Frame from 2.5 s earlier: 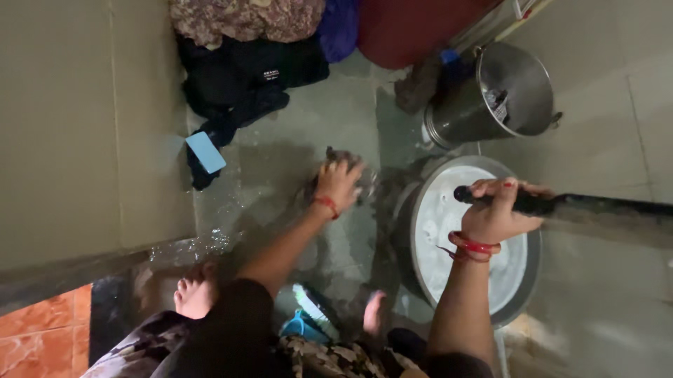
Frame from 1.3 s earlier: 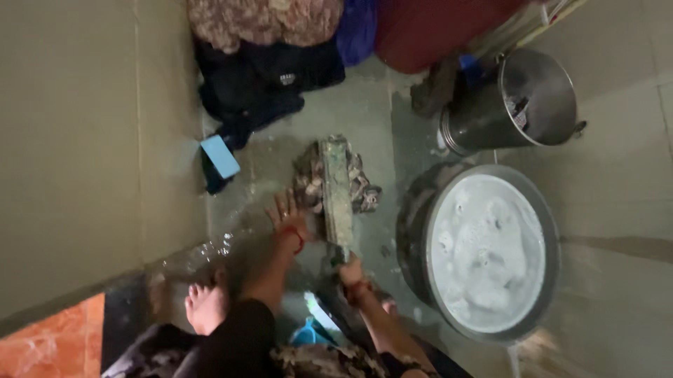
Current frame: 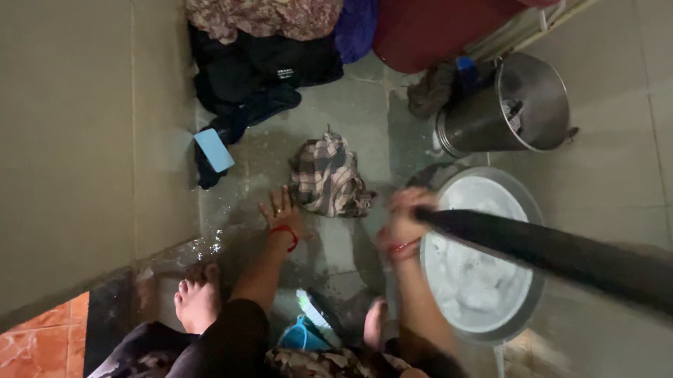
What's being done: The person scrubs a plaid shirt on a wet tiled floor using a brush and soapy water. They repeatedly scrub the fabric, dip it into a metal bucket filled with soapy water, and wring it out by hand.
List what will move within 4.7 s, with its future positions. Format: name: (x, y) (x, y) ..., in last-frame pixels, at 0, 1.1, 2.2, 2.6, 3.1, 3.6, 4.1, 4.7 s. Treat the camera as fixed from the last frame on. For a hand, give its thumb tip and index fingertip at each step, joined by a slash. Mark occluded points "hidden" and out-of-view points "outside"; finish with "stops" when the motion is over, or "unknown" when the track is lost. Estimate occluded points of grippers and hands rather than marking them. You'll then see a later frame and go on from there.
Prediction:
brown plaid shirt: (330, 176) (325, 174) (322, 208) (323, 195) (313, 193) (305, 196) (323, 200) (339, 210)
flat wooden washing bat: (557, 257) (354, 187) (339, 222) (469, 176) (490, 174) (327, 214) (565, 288) (560, 192)
left hand: (311, 241)/(292, 194) (323, 180)/(318, 176) (317, 186)/(321, 181) (349, 219)/(355, 215) (271, 168)/(263, 165) (285, 185)/(282, 173) (307, 207)/(304, 201) (340, 165)/(337, 165)
right hand: (399, 200)/(405, 203) (351, 248)/(357, 247) (341, 262)/(342, 269) (407, 245)/(407, 252) (413, 239)/(415, 239) (337, 248)/(337, 243) (416, 211)/(419, 209) (445, 226)/(447, 227)

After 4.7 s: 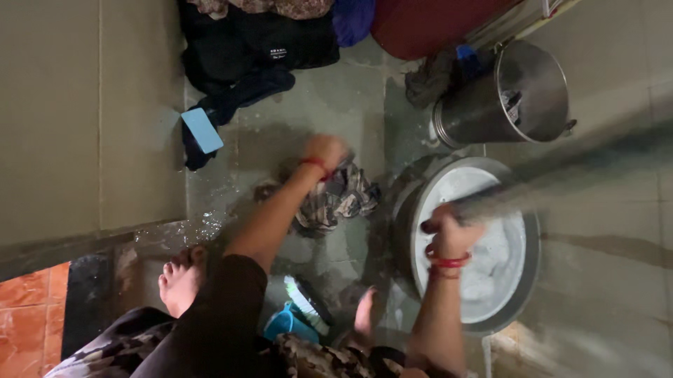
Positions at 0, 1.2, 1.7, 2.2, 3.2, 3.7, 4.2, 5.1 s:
brown plaid shirt: (334, 195) (321, 172) (325, 176) (325, 176) (325, 176) (335, 169) (330, 166) (330, 166)
flat wooden washing bat: (557, 178) (344, 189) (429, 215) (551, 152) (426, 193) (553, 168) (318, 177) (373, 133)
left hand: (336, 150)/(333, 150) (314, 196)/(302, 171) (306, 205)/(296, 178) (306, 202)/(295, 176) (301, 195)/(290, 171) (317, 167)/(305, 148) (281, 221)/(280, 165) (281, 221)/(280, 167)
right hand: (441, 212)/(443, 212) (333, 238)/(336, 234) (375, 201)/(382, 200) (420, 186)/(423, 189) (362, 221)/(367, 221) (430, 185)/(434, 187) (312, 244)/(317, 237) (354, 219)/(359, 207)

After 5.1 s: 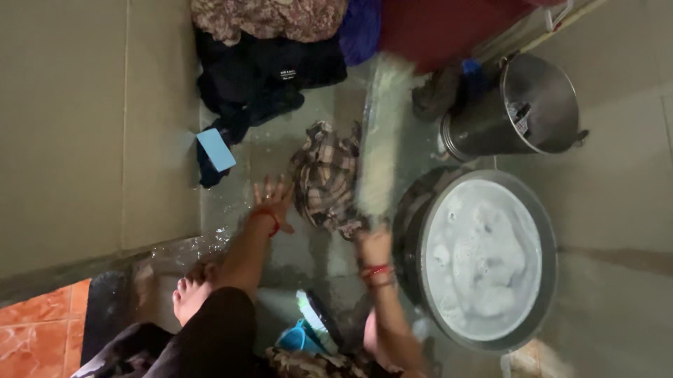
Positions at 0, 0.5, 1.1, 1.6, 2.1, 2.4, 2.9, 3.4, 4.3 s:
brown plaid shirt: (328, 178) (328, 178) (328, 178) (328, 178) (328, 178) (328, 178) (328, 178) (328, 178) (351, 178)
flat wooden washing bat: (381, 147) (348, 200) (450, 195) (447, 111) (335, 209) (578, 159) (369, 197) (405, 181) (392, 158)
right hand: (363, 232)/(368, 220) (339, 250)/(343, 247) (380, 195)/(387, 192) (394, 207)/(402, 199) (326, 265)/(335, 257) (442, 187)/(442, 189) (342, 262)/(350, 252) (363, 242)/(364, 238) (315, 232)/(330, 194)

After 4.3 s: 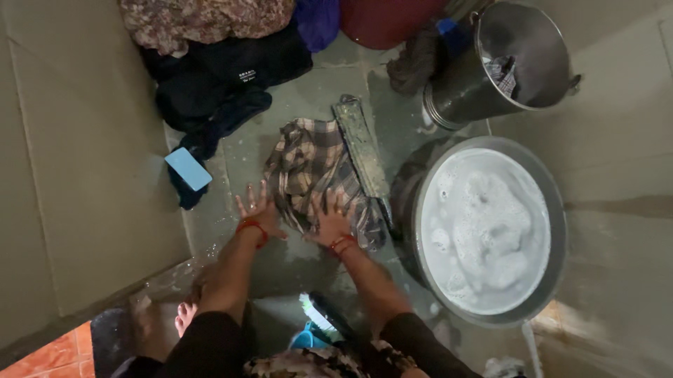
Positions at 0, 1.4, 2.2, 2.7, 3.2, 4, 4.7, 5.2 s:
brown plaid shirt: (320, 176) (460, 225) (436, 224) (460, 235) (450, 222) (432, 240) (454, 221) (445, 248)
left hand: (285, 242)/(274, 197) (392, 223)/(398, 204) (400, 269)/(400, 259) (439, 208)/(449, 178) (415, 261)/(415, 233) (394, 235)/(390, 226) (410, 212)/(427, 194) (386, 257)/(398, 241)
right hand: (308, 233)/(316, 192) (442, 256)/(446, 224) (433, 283)/(426, 278) (458, 245)/(460, 235) (417, 287)/(419, 284) (444, 261)/(435, 256) (441, 244)/(441, 230) (408, 260)/(412, 255)

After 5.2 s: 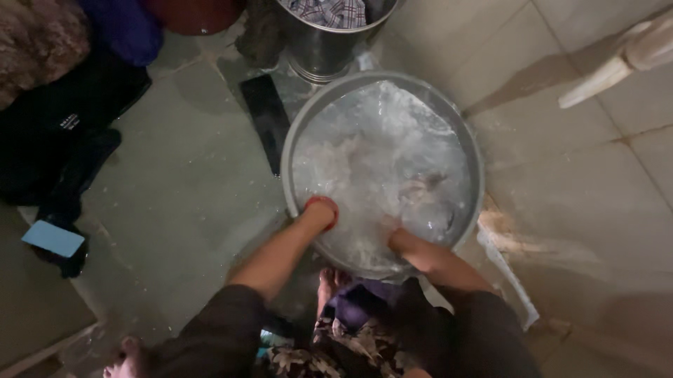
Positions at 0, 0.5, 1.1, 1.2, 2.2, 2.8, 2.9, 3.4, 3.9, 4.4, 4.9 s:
brown plaid shirt: (379, 194) (458, 187) (371, 176) (363, 167) (367, 171) (378, 187) (378, 188) (405, 141) (367, 180) (377, 187) (450, 190)
left hand: (337, 224)/(344, 203) (404, 193)/(410, 168) (363, 207)/(356, 171) (362, 214)/(357, 182) (350, 179)/(344, 150) (381, 194)/(380, 182) (394, 185)/(393, 168) (363, 52)/(348, 31) (357, 215)/(361, 188) (385, 221)/(386, 188) (375, 164)/(365, 129)
right hand: (363, 217)/(368, 210) (528, 160)/(513, 158) (379, 223)/(374, 206) (377, 226)/(373, 211) (399, 199)/(401, 181) (378, 192)/(377, 179) (379, 186)/(382, 176) (501, 155)/(503, 145) (390, 216)/(384, 212) (385, 171)/(373, 168) (554, 171)/(553, 158)

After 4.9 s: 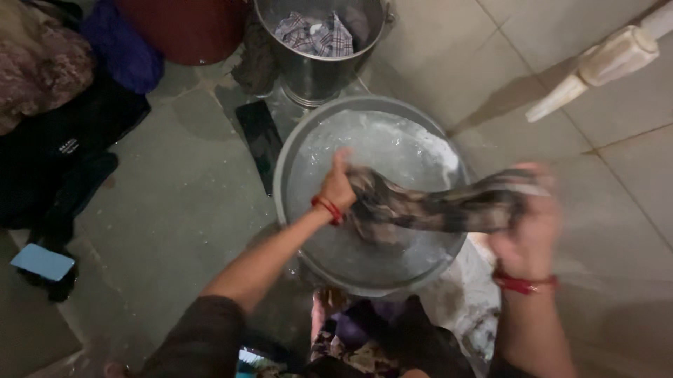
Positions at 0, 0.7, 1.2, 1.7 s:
brown plaid shirt: (431, 205) (410, 202) (359, 207) outside
left hand: (362, 181)/(351, 148) (423, 215)/(434, 180) (358, 191)/(367, 182) outside
right hand: (525, 184)/(524, 171) (411, 175)/(399, 166) (373, 179)/(368, 177) (396, 171)/(393, 158)

